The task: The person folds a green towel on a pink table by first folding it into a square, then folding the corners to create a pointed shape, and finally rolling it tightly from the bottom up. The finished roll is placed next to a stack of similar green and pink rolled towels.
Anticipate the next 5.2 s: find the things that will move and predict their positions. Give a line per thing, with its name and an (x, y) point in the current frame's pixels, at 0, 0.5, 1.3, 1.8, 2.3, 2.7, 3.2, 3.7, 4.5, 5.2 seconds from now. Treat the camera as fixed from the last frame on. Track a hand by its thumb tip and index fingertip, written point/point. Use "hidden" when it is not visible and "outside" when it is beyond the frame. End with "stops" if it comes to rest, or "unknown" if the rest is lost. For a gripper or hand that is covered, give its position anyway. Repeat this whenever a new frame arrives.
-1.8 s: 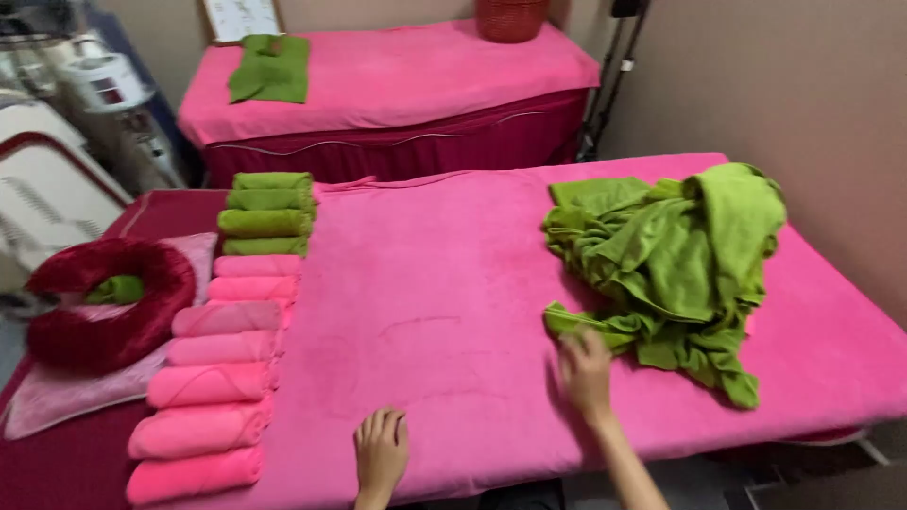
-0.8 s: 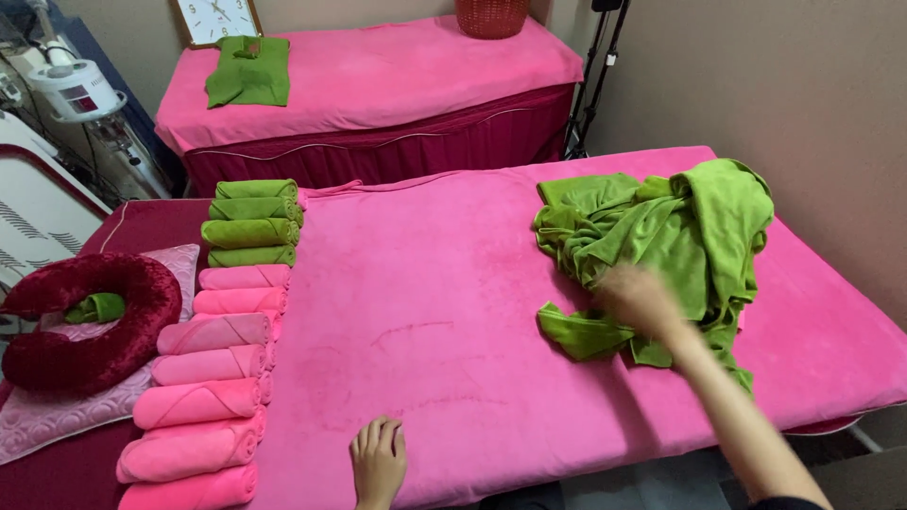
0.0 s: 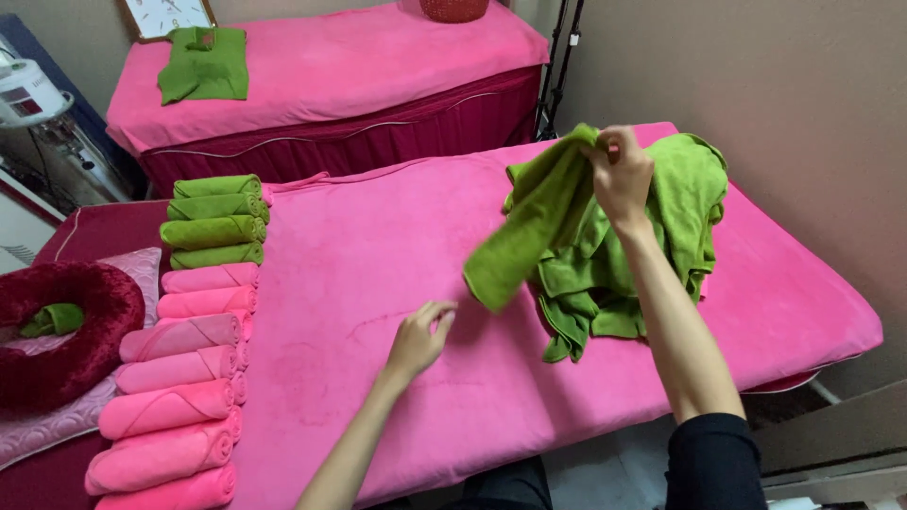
green towel: (536, 220) (459, 279) (362, 280) (345, 292) (377, 267) (365, 216) (388, 221) (402, 292) (349, 316) (427, 357)
left hand: (453, 315)/(459, 307) (441, 199)/(449, 191) (341, 202)/(335, 190) (264, 193)/(230, 193) (262, 285)/(261, 275) (140, 251)/(166, 210) (79, 244)/(109, 227) (206, 369)/(157, 375) outside (529, 456)/(529, 436)
right hand: (584, 144)/(597, 140) (454, 201)/(463, 195) (359, 202)/(353, 177) (429, 237)/(428, 230) (491, 126)/(485, 118) (534, 97)/(549, 113) (572, 84)/(576, 84) (629, 100)/(623, 76) (439, 95)/(434, 92) (517, 342)/(507, 348)

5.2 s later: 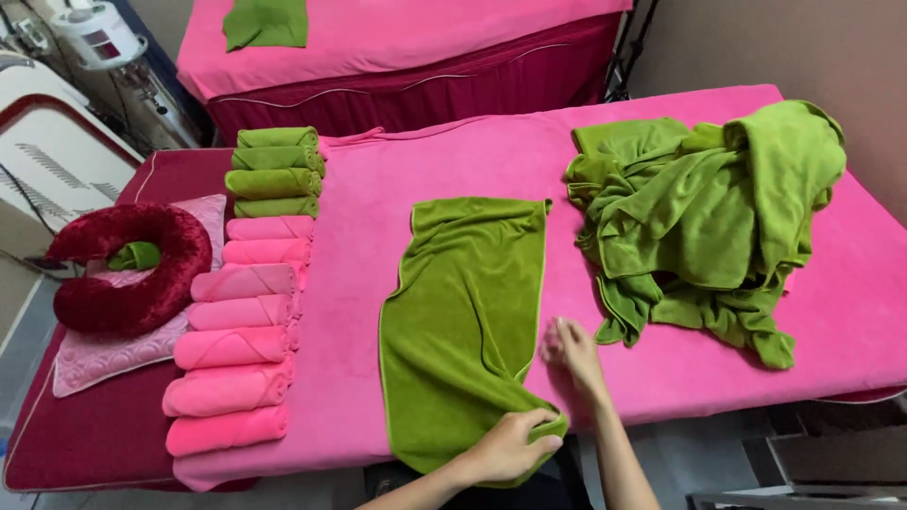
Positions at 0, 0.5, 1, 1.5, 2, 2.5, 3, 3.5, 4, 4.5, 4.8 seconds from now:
green towel: (462, 329) (469, 321) (461, 309) (467, 310) (467, 326) (472, 346) (466, 369) (463, 346) (467, 317) (467, 320) (466, 291)
left hand: (559, 439)/(560, 418) (513, 405)/(498, 402) (491, 474)/(441, 390) (435, 433)/(443, 410) (356, 442)/(352, 432) (350, 470)/(348, 461) (321, 484)/(334, 490) (369, 324)/(370, 324) (400, 240)/(404, 236) (415, 244)/(412, 243) (388, 210)/(386, 206)
right hand: (557, 321)/(546, 325) (498, 438)/(503, 395) (459, 397)/(462, 349) (527, 370)/(513, 369) (574, 385)/(574, 396) (599, 414)/(595, 409) (654, 468)/(645, 452) (559, 323)/(554, 316) (538, 230)/(539, 226) (534, 239)/(535, 234) (547, 204)/(548, 194)

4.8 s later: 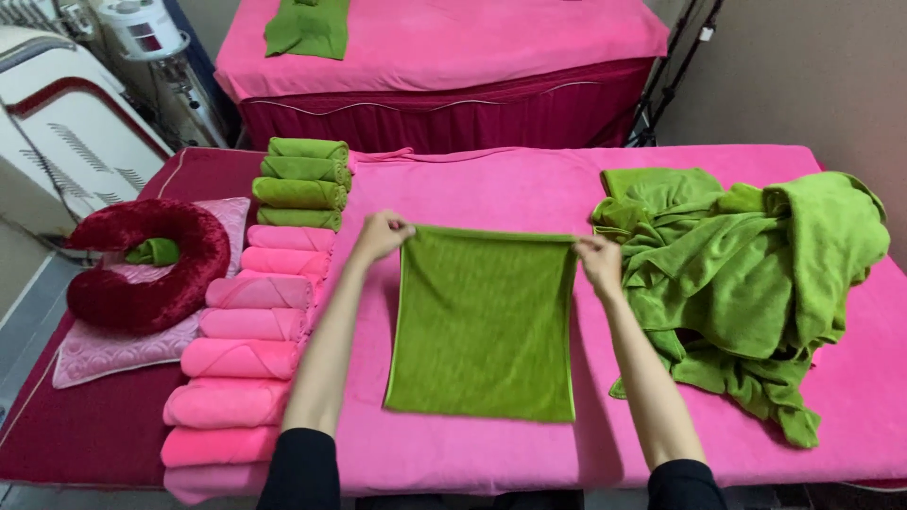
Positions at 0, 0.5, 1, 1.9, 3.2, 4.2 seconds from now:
green towel: (483, 323) (476, 185) (471, 237) (483, 230) (488, 372) (476, 318)
left hand: (414, 233)/(413, 228) (361, 146)/(360, 128) (348, 136)/(342, 123) (338, 159)/(328, 143) (367, 243)/(361, 235) (402, 266)/(392, 260)
right hand: (575, 244)/(577, 234) (616, 168)/(621, 149) (618, 159)/(627, 144) (651, 180)/(668, 161) (620, 261)/(629, 245) (542, 260)/(552, 242)

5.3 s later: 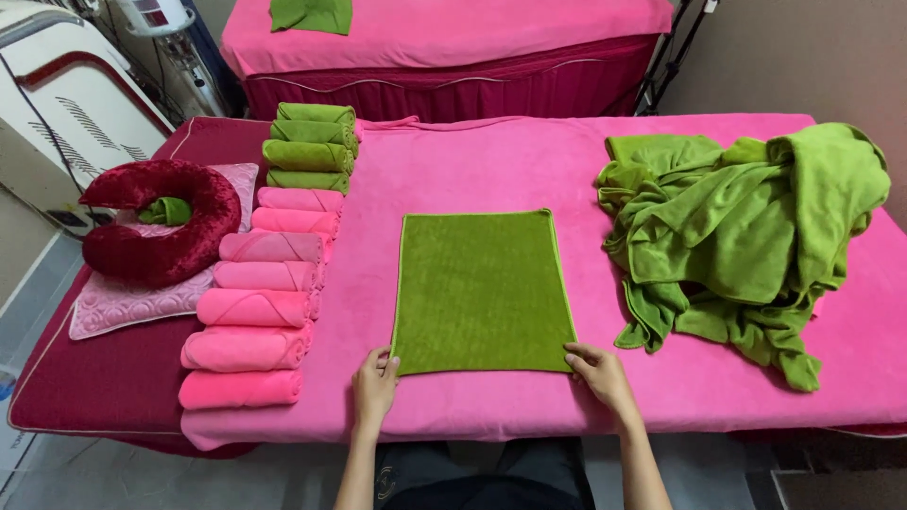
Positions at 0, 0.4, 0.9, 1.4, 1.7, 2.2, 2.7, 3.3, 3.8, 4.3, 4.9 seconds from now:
left hand: (395, 358)/(392, 349) (484, 348)/(473, 317) (434, 365)/(416, 337) (489, 344)/(487, 318) (459, 348)/(449, 325) (488, 314)/(489, 290) (442, 307)/(434, 291) (425, 272)/(421, 257) (441, 243)/(438, 231) (443, 230)/(446, 221) (421, 229)/(412, 223)
right hand: (568, 357)/(563, 346) (487, 353)/(494, 322) (524, 361)/(547, 329) (505, 355)/(506, 326) (525, 365)/(539, 333) (494, 327)/(494, 301) (541, 333)/(553, 314) (535, 265)/(541, 251) (519, 240)/(520, 228) (512, 234)/(509, 223) (477, 253)/(474, 246)

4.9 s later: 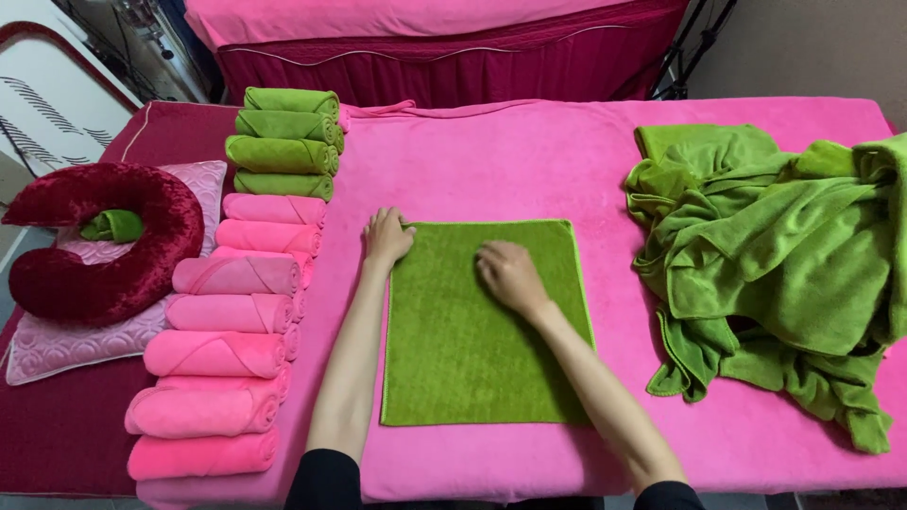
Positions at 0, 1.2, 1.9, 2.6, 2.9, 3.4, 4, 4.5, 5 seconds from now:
left hand: (415, 230)/(404, 224) (431, 214)/(434, 203) (436, 219)/(439, 206) (443, 220)/(450, 214) (442, 222)/(448, 215) (443, 224)/(449, 218) (453, 232)/(459, 225) stops
right hand: (479, 262)/(475, 254) (432, 295)/(430, 286) (464, 262)/(459, 254) (409, 314)/(407, 304) (396, 328)/(391, 314) (451, 276)/(446, 264) (496, 239)/(498, 223) (394, 332)/(392, 314) (406, 321)/(404, 306)

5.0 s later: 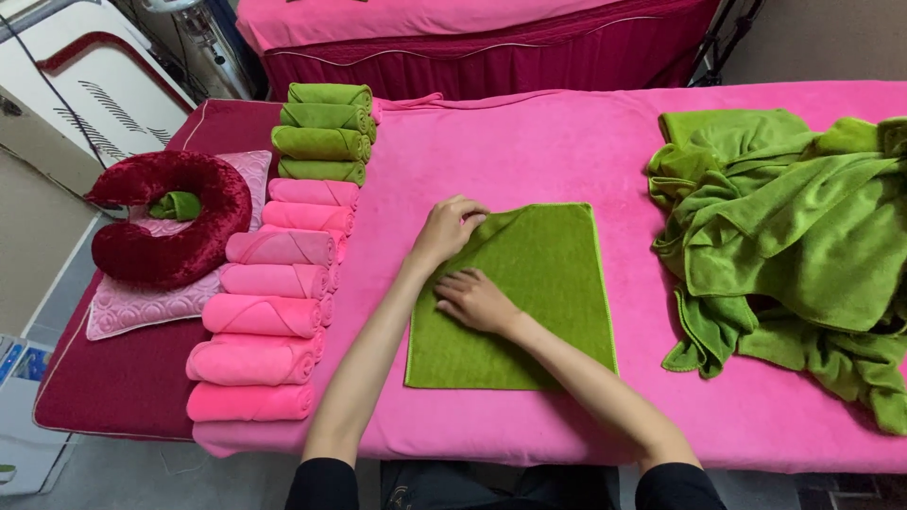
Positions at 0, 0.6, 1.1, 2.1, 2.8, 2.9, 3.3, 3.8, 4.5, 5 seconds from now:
left hand: (484, 217)/(490, 211) (498, 233)/(504, 227) (524, 295)/(539, 289) (429, 319)/(425, 303) (476, 310)/(477, 290) (514, 304)/(511, 275) (531, 297)/(531, 284) (473, 291)/(464, 270) (441, 298)/(439, 281) (440, 298)/(440, 283)
right hand: (434, 304)/(433, 290) (507, 242)/(507, 229) (533, 235)/(526, 221) (534, 228)/(533, 218) (535, 226)/(537, 210) (537, 223)/(538, 209) (537, 224)/(537, 210) (537, 218)/(535, 202) (467, 264)/(460, 244) (514, 223)/(513, 209)

